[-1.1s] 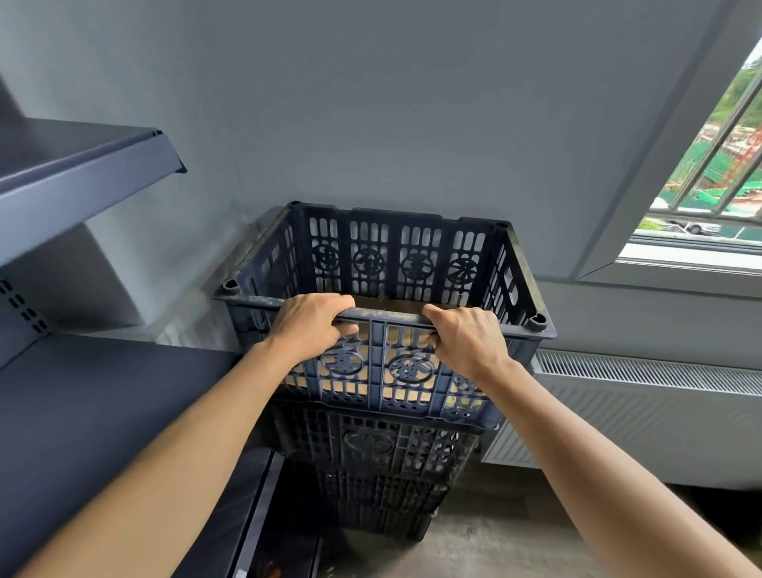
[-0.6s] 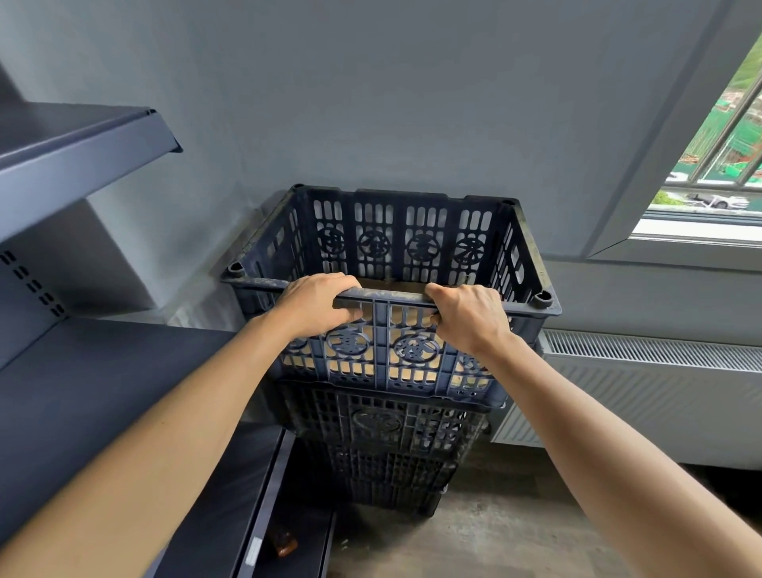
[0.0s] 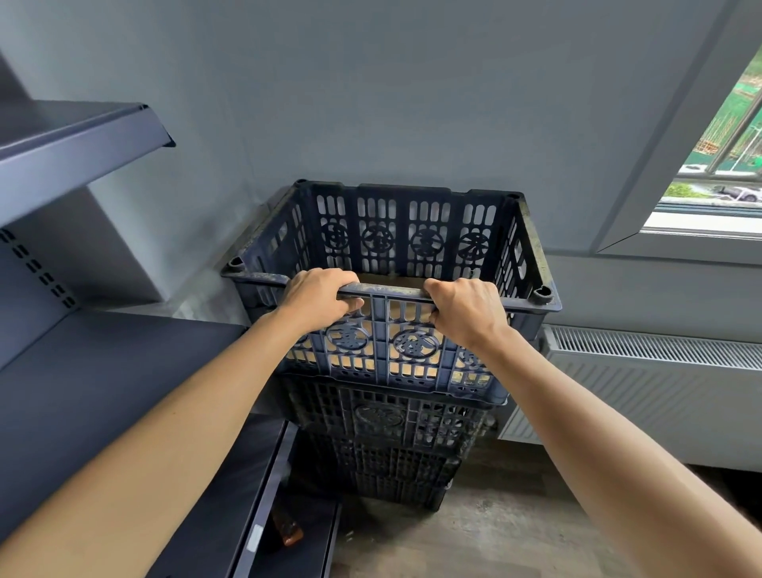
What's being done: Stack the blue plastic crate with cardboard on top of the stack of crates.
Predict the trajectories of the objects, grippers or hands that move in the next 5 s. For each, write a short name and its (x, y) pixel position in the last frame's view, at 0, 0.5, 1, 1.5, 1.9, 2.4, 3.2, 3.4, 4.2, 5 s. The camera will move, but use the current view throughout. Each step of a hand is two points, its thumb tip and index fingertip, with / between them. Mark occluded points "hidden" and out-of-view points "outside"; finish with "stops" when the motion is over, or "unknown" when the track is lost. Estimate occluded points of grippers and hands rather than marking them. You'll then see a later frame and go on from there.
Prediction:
left hand: (359, 300)/(355, 298) (395, 299)/(395, 295) (387, 294)/(389, 293) (394, 298)/(389, 291) (392, 304)/(389, 291) (345, 298)/(331, 291) (334, 300)/(326, 286) (335, 302)/(329, 288) (350, 314)/(344, 289) (345, 303)/(339, 293)
right hand: (443, 303)/(439, 296) (434, 304)/(452, 297) (432, 303)/(449, 300) (436, 302)/(452, 303) (434, 305)/(452, 303) (447, 310)/(451, 298) (432, 319)/(442, 302) (430, 323)/(445, 306) (443, 318)/(448, 313) (441, 319)/(449, 312)

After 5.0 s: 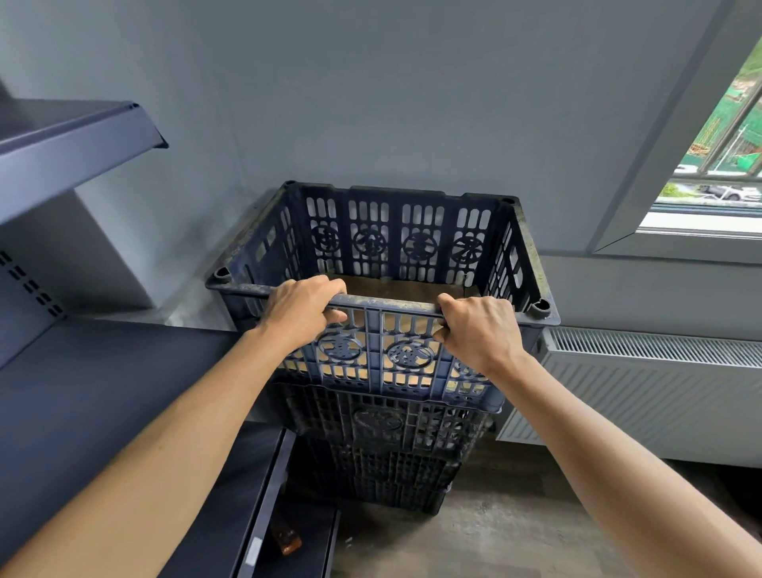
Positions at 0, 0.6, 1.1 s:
left hand: (345, 307)/(339, 297) (348, 317)/(349, 287) (346, 335)/(342, 285)
right hand: (443, 323)/(451, 315) (442, 330)/(451, 315) (446, 339)/(452, 319)

